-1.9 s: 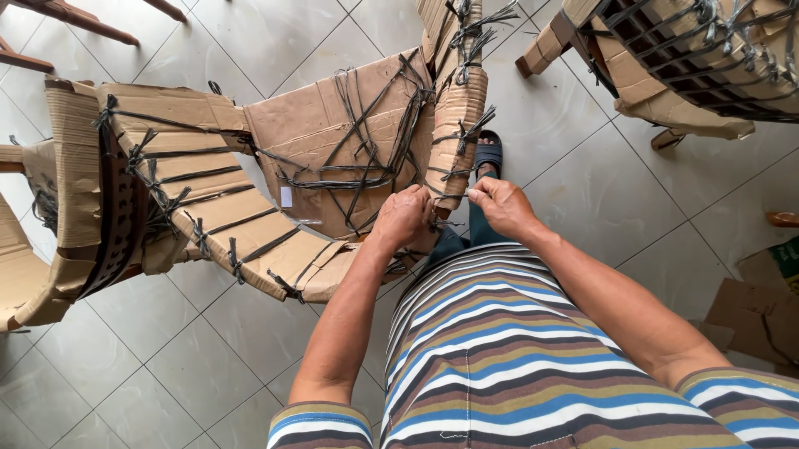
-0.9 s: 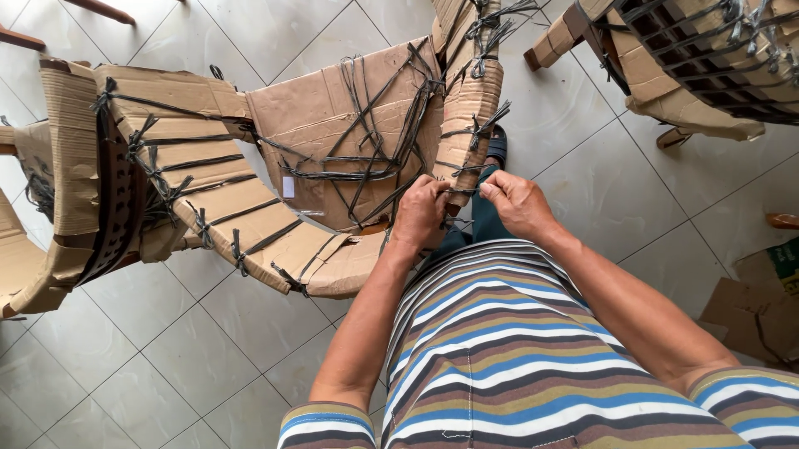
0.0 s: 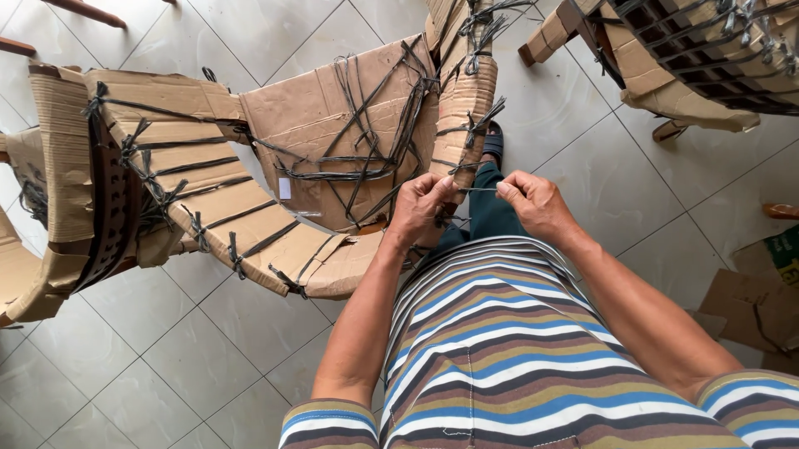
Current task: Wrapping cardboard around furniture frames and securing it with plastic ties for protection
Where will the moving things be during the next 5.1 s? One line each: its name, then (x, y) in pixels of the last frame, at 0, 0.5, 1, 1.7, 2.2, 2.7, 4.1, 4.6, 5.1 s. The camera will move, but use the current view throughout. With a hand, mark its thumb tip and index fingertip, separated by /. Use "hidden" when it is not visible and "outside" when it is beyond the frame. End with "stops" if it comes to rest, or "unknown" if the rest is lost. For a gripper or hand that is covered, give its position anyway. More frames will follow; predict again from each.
black plastic tie: (472, 190) (457, 181) (456, 181) (450, 179) (446, 174) (448, 179) (448, 182) (447, 182) (453, 189)
left hand: (458, 182)/(462, 189) (463, 189)/(461, 187) (464, 192)/(461, 190) (451, 176)/(453, 182) (450, 193)/(435, 162) (446, 192)/(437, 160) (456, 190)/(453, 186) (453, 189)/(450, 188) (440, 195)/(438, 194)
right hand: (499, 182)/(498, 194) (474, 160)/(460, 168) (463, 180)/(459, 179) (455, 184)/(457, 183) (454, 179)/(450, 177) (452, 185)/(451, 181) (457, 183)/(453, 184) (457, 184)/(453, 185) (471, 176)/(475, 186)

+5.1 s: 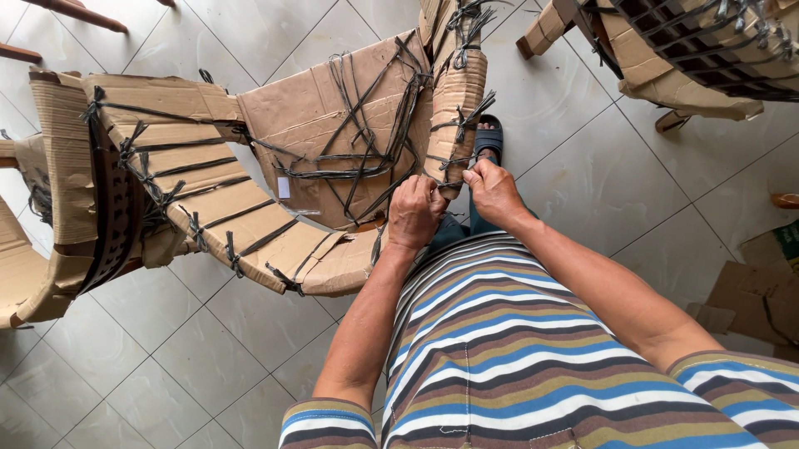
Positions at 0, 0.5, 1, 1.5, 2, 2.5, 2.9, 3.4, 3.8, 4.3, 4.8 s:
black plastic tie: hidden hidden hidden hidden hidden (362, 186) (356, 182) (360, 185) (341, 182) (280, 121) (295, 214)
left hand: (434, 190)/(432, 190) (330, 216)/(327, 210) (290, 252)/(243, 252) (289, 266)/(243, 276) (283, 270)/(238, 277) (279, 266)/(239, 272) (278, 269)/(237, 275) (276, 269)/(237, 275) (276, 267)/(234, 273) (283, 270)/(238, 277) (320, 269)/(329, 247)
right hand: (467, 171)/(471, 181) (552, 181)/(548, 181) (514, 188)/(510, 187) (412, 124)/(409, 122) (387, 155)/(385, 153) (379, 169)/(378, 164) (380, 167)/(380, 166) (381, 171)/(368, 164) (368, 164)/(373, 159) (317, 108)/(313, 117) (334, 250)/(339, 260)

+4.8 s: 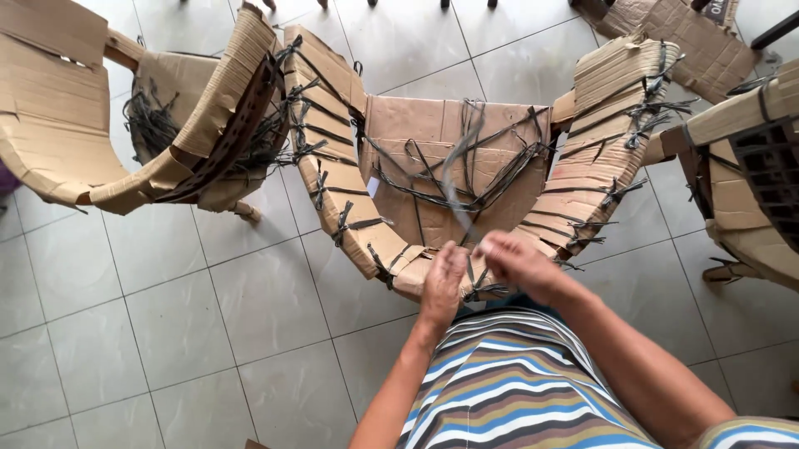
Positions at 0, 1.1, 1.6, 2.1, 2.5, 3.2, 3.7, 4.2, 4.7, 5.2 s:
black plastic tie: (457, 200) (517, 308) (523, 293) (503, 316) (483, 310) (508, 345) (537, 365) (552, 356) (436, 319) (414, 337)
left hand: (464, 256)/(457, 244) (319, 246)/(339, 259) (314, 274)/(327, 288) (318, 298)/(318, 304) (470, 325)/(464, 285) (497, 343)/(489, 347) (536, 373)/(522, 392) (543, 353)/(532, 359) (418, 304)/(413, 307) (401, 308)/(388, 318)
right hand: (484, 244)/(480, 255) (685, 324)/(681, 343) (761, 255)/(719, 252) (716, 242)/(705, 267) (512, 313)/(504, 308) (521, 348)/(522, 343) (555, 353)/(557, 365) (577, 360)/(574, 362) (459, 330)/(456, 329) (435, 367)/(434, 364)

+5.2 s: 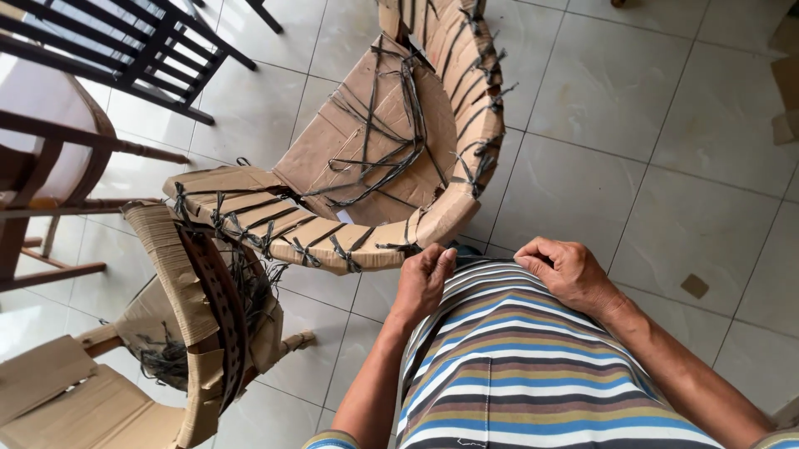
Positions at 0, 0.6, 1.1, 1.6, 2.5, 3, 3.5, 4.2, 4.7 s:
black plastic tie: (484, 258) (507, 338) (438, 297) (432, 262) (365, 240) (357, 229) (386, 250) (392, 251) (381, 257)
left hand: (451, 250)/(452, 269) (474, 315)/(469, 329) (392, 277)/(385, 288) (364, 222)/(365, 225) (395, 208)/(396, 218) (346, 173)/(355, 182) (375, 250)/(382, 247) (381, 247)/(386, 246) (378, 262)/(378, 264)
right hand: (520, 257)/(517, 256) (546, 357)/(540, 355) (481, 323)/(480, 318) (434, 283)/(439, 285) (385, 266)/(392, 268) (391, 277)/(385, 280) (385, 274)/(382, 279) (387, 276)/(384, 283) (381, 264)/(380, 275)

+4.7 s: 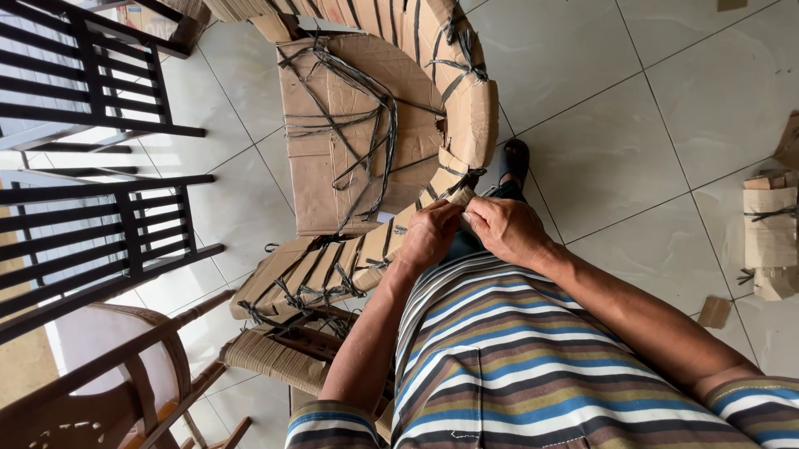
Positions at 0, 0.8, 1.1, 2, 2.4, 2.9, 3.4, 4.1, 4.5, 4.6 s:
black plastic tie: (461, 210) (467, 209) (467, 205) (454, 199) (442, 201) stops
left hand: (460, 218)/(461, 219) (454, 207)/(451, 214) (451, 212)/(448, 216) (461, 186)/(451, 191) (429, 190)/(429, 187) (448, 216)/(447, 209) (433, 208)/(432, 208) (444, 216)/(434, 208) (429, 211)/(425, 214) (440, 202)/(441, 209)
right hand: (468, 213)/(475, 223) (484, 205)/(484, 208) (483, 216)/(475, 197) (455, 217)/(462, 221) (452, 209)/(450, 210) (447, 206)/(447, 212) (469, 204)/(466, 202) (473, 207)/(474, 214) stops

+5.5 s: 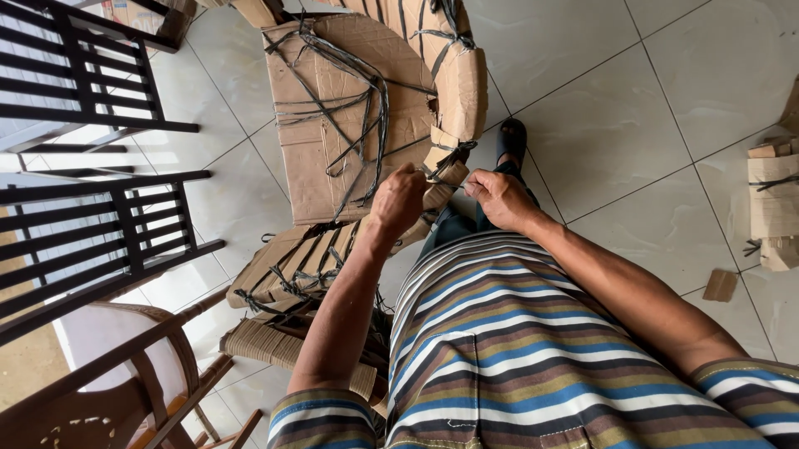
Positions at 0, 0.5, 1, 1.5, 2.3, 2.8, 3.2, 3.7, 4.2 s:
black plastic tie: (443, 182) (462, 191) (452, 182) (446, 174) (440, 173) (440, 171) (437, 165) (437, 173) (437, 173)
left hand: (424, 190)/(421, 194) (441, 181)/(446, 186) (449, 188)/(451, 185) (452, 187)/(450, 188) (445, 175)/(442, 171) (442, 174)/(439, 165) (440, 171)/(435, 164) (445, 190)/(431, 161) (441, 190)/(434, 161)
right hand: (467, 183)/(467, 193) (478, 194)/(478, 202) (456, 180)/(463, 193) (456, 170)/(446, 164) (453, 179)/(451, 176) (448, 181)/(451, 179) (448, 181)/(447, 174) (444, 180)/(441, 177) (446, 186)/(448, 185)

